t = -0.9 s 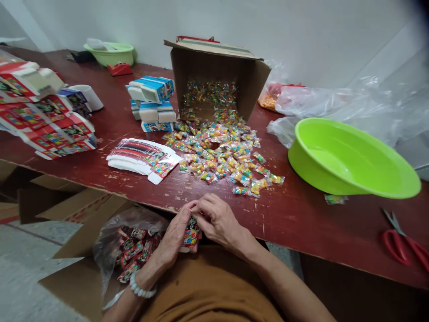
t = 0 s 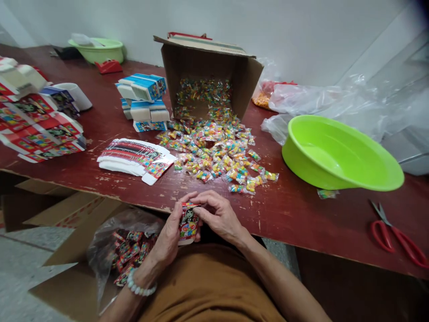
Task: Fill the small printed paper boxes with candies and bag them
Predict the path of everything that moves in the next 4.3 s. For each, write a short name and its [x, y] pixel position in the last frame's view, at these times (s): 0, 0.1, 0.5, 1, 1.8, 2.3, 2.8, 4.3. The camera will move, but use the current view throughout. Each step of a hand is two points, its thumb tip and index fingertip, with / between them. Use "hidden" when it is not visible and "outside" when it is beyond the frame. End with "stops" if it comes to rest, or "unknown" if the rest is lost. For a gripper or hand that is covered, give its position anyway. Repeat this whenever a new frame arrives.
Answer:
small red printed paper box: [188, 223] [190, 227] [182, 240] [161, 248] [174, 236] [173, 244] [170, 240] [161, 255]
blue and multicolored candy packet: [237, 189] [237, 189] [234, 188] [209, 194] [180, 219] hidden hidden hidden
left hand: [184, 203]/[195, 194] [189, 205]/[195, 195] [186, 232]/[185, 225] [170, 246]/[175, 236] [173, 214]/[185, 207] [168, 207]/[188, 203] [163, 208]/[185, 200] [171, 261]/[159, 214]
right hand: [195, 211]/[189, 205] [194, 212]/[188, 209] [233, 191]/[229, 186] [210, 195]/[207, 186] [185, 215]/[185, 198] [179, 225]/[175, 227] [170, 222]/[172, 224] [168, 252]/[163, 242]

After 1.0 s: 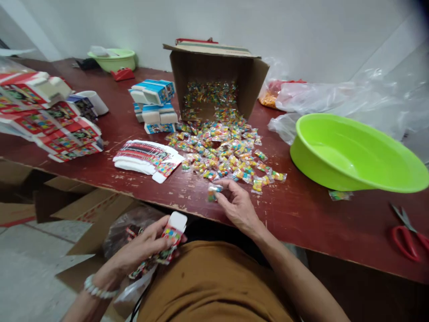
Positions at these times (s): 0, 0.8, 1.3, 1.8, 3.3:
small red printed paper box: [170, 241] [181, 231] [180, 238] [177, 235] [169, 246]
blue and multicolored candy packet: [214, 192] [187, 215] hidden hidden hidden
left hand: [178, 240]/[183, 231] [181, 210]/[192, 204] [176, 203]/[194, 201] [171, 204]/[192, 198] [179, 254]/[168, 209]
right hand: [216, 193]/[212, 185] [192, 211]/[192, 196] [186, 220]/[182, 222] [178, 217]/[180, 219] [176, 245]/[171, 235]

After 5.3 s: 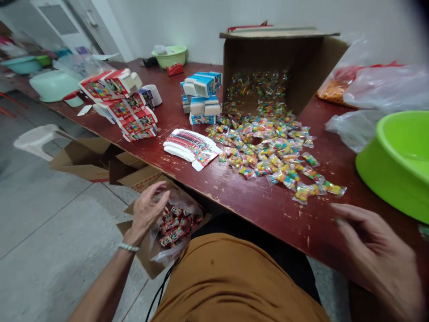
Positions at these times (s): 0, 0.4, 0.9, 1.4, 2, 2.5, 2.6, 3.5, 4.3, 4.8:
small red printed paper box: [204, 157] [206, 153] [198, 150] [238, 188] [238, 194] [236, 210] [235, 212] [241, 196] [234, 208] [234, 206]
left hand: [171, 191]/[168, 182] [209, 161]/[200, 151] [202, 157]/[190, 146] [237, 188]/[241, 190] [251, 214]/[249, 210] [249, 228]/[253, 217] [253, 231]/[256, 221] [241, 197]/[226, 175] [233, 187]/[234, 185] [229, 183]/[242, 208]
right hand: [337, 220]/[332, 207] [273, 200]/[266, 196] [249, 190]/[244, 183] [247, 177]/[245, 170] [236, 191]/[243, 163] [243, 206]/[242, 208] [244, 210]/[241, 210] [247, 184]/[250, 170] [239, 189]/[240, 190] [235, 187]/[237, 188]

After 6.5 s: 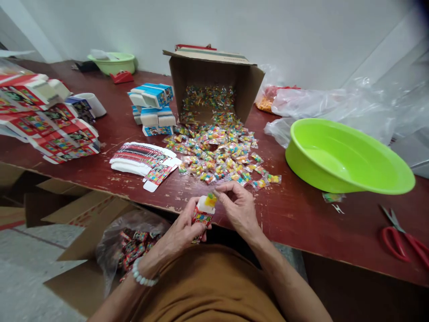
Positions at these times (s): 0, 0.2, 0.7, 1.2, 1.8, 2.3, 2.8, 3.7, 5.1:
small red printed paper box: [202, 218] [203, 219] [201, 220] [195, 223] [185, 224] hidden hidden hidden hidden
small red printed paper box: [159, 174] [159, 174] [159, 174] [159, 174] [159, 174] [159, 174] [158, 175] [184, 211] [185, 223]
left hand: [207, 225]/[210, 205] [208, 226]/[211, 207] [210, 215]/[209, 201] [199, 202]/[201, 195] [182, 194]/[202, 196] [139, 221]/[150, 211] [160, 178]/[149, 173] [183, 224]/[197, 213] [193, 234]/[197, 239]
right hand: [216, 190]/[216, 191] [216, 191]/[217, 191] [207, 200]/[206, 201] [202, 204]/[200, 204] [189, 207]/[192, 210] [188, 215]/[188, 198] [197, 207]/[195, 204] [187, 195]/[186, 192] [198, 228]/[194, 231]

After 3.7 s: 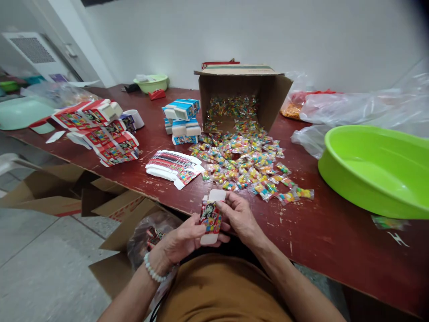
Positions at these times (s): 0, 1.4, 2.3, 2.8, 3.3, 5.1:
small red printed paper box: [211, 217] [212, 230] [214, 237] [214, 245] [215, 232] [220, 218]
left hand: [211, 230]/[223, 221] [220, 242]/[222, 248] [224, 256]/[226, 264] [226, 264]/[234, 260] [231, 253]/[229, 247] unknown
right hand: [214, 202]/[212, 199] [224, 237]/[221, 239] [221, 245]/[215, 229] [224, 241]/[223, 237] [224, 235]/[216, 202] [226, 209]/[231, 201]

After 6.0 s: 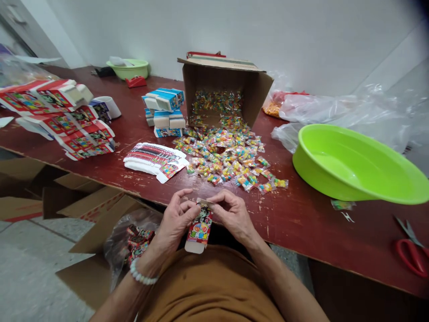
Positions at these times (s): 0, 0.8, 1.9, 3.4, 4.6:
small red printed paper box: [200, 227] [201, 223] [180, 236] [201, 230] [195, 233]
yellow, orange and green candy packet: [281, 182] [281, 182] [273, 176] hidden hidden
left hand: [202, 207]/[196, 194] [200, 198]/[213, 202] [187, 245]/[189, 239] [206, 208]/[211, 209] [195, 204]/[209, 202]
right hand: [210, 205]/[207, 206] [206, 203]/[206, 206] [277, 178]/[276, 176] [210, 209]/[206, 204] [199, 216]/[198, 219]

